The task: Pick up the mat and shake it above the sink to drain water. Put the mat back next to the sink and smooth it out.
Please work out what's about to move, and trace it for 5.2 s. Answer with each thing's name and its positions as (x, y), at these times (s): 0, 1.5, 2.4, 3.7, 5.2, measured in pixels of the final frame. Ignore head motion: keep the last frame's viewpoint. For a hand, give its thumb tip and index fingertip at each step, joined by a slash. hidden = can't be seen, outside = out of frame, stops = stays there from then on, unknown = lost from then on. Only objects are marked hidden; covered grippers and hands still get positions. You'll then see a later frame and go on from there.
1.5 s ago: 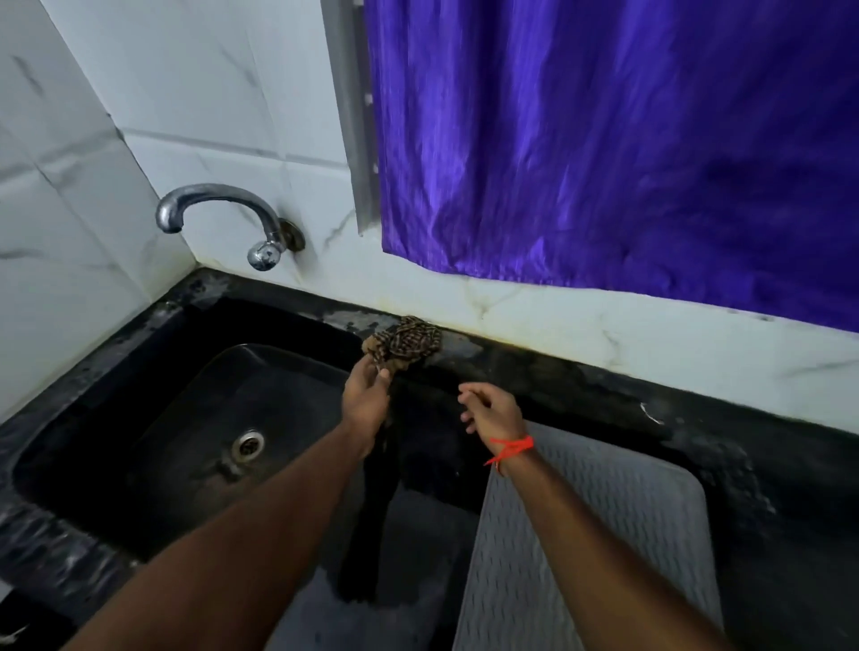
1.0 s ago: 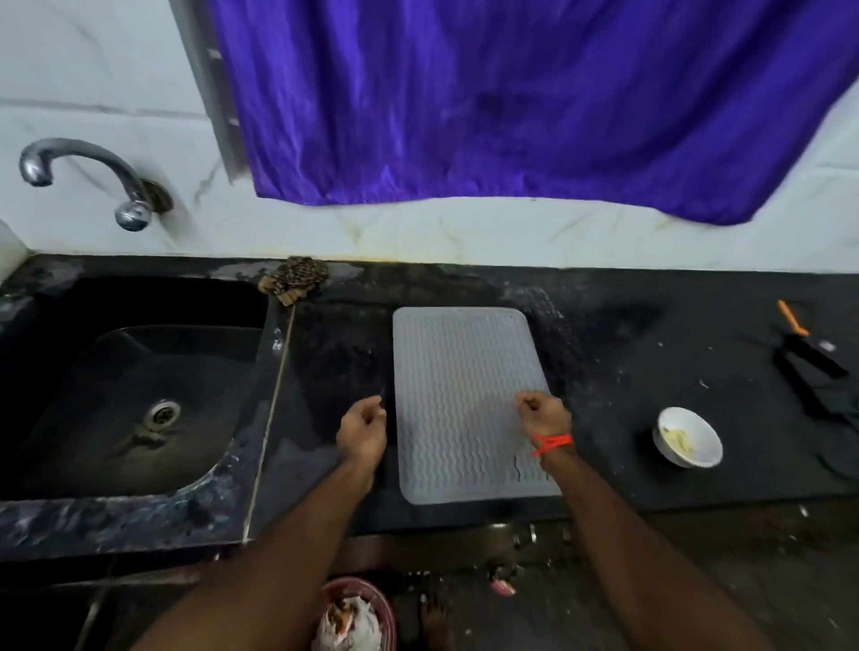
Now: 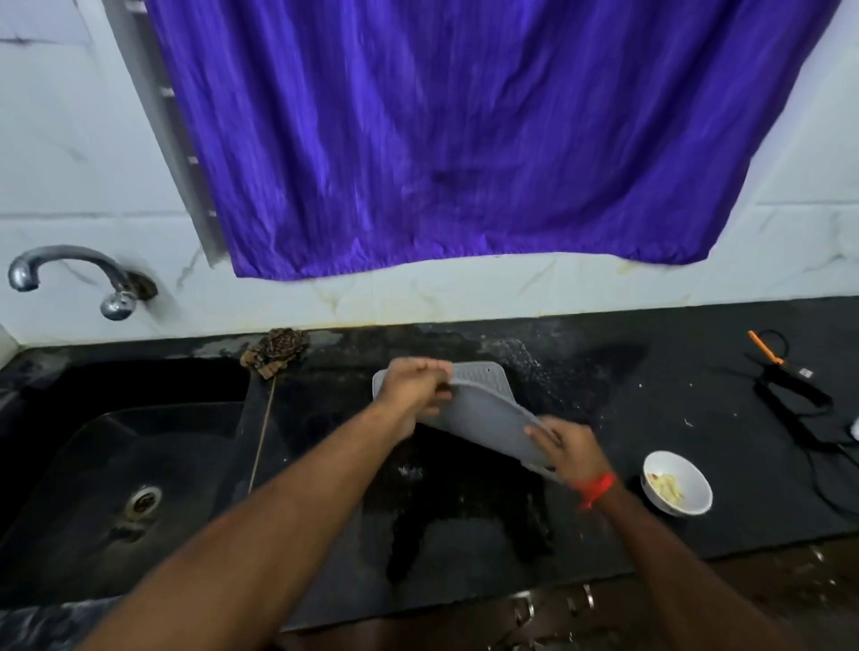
grey ribbed silicone drying mat: (472, 409) (459, 247) (495, 251) (343, 276) (330, 481)
left hand: (452, 367)/(455, 369) (411, 153)/(418, 154) (464, 153)/(471, 154) (225, 187)/(232, 189) (173, 592)/(174, 582)
right hand: (528, 433)/(524, 438) (497, 166)/(500, 170) (546, 169)/(550, 175) (345, 193)/(358, 195) (322, 607)/(315, 577)

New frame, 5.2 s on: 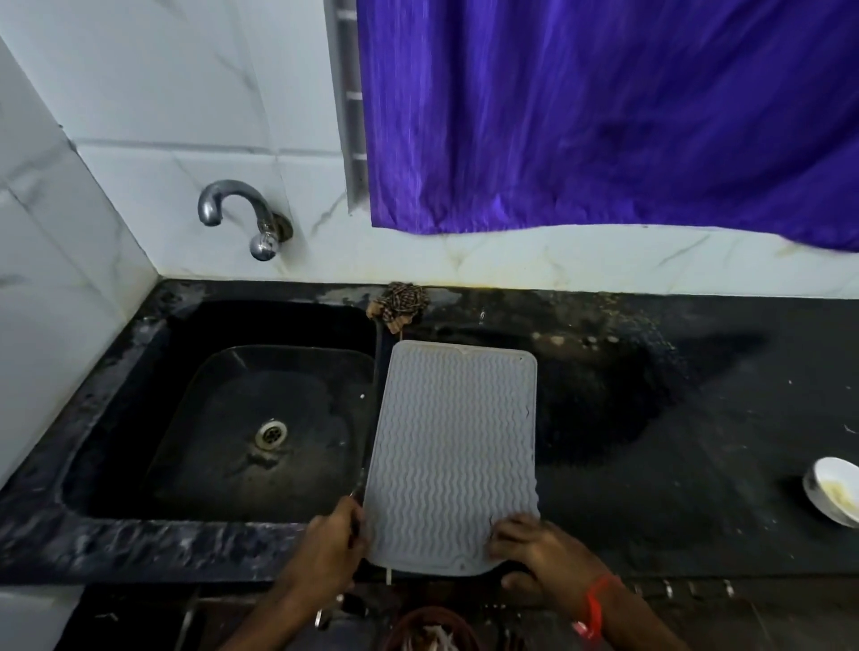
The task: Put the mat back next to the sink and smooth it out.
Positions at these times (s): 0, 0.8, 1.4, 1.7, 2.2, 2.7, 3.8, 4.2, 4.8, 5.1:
grey ribbed silicone drying mat: (455, 447) (463, 449) (457, 465) (458, 458) (457, 454) (458, 446) (459, 435) (461, 429) stops
left hand: (358, 539)/(357, 530) (396, 472)/(385, 479) (409, 349)/(414, 341) (409, 338)/(409, 334) (402, 332)/(402, 330) (399, 329)/(395, 320) (412, 377)/(420, 348) (397, 451)/(402, 413) (395, 506)/(402, 480) (463, 585)/(449, 559)
right hand: (499, 575)/(481, 544) (548, 611)/(539, 595) (528, 355)/(521, 345) (526, 350)/(520, 354) (525, 340)/(519, 346) (522, 326)/(516, 331) (499, 434)/(481, 419) (535, 476)/(518, 440) (542, 547)/(540, 502) (522, 566)/(539, 515)

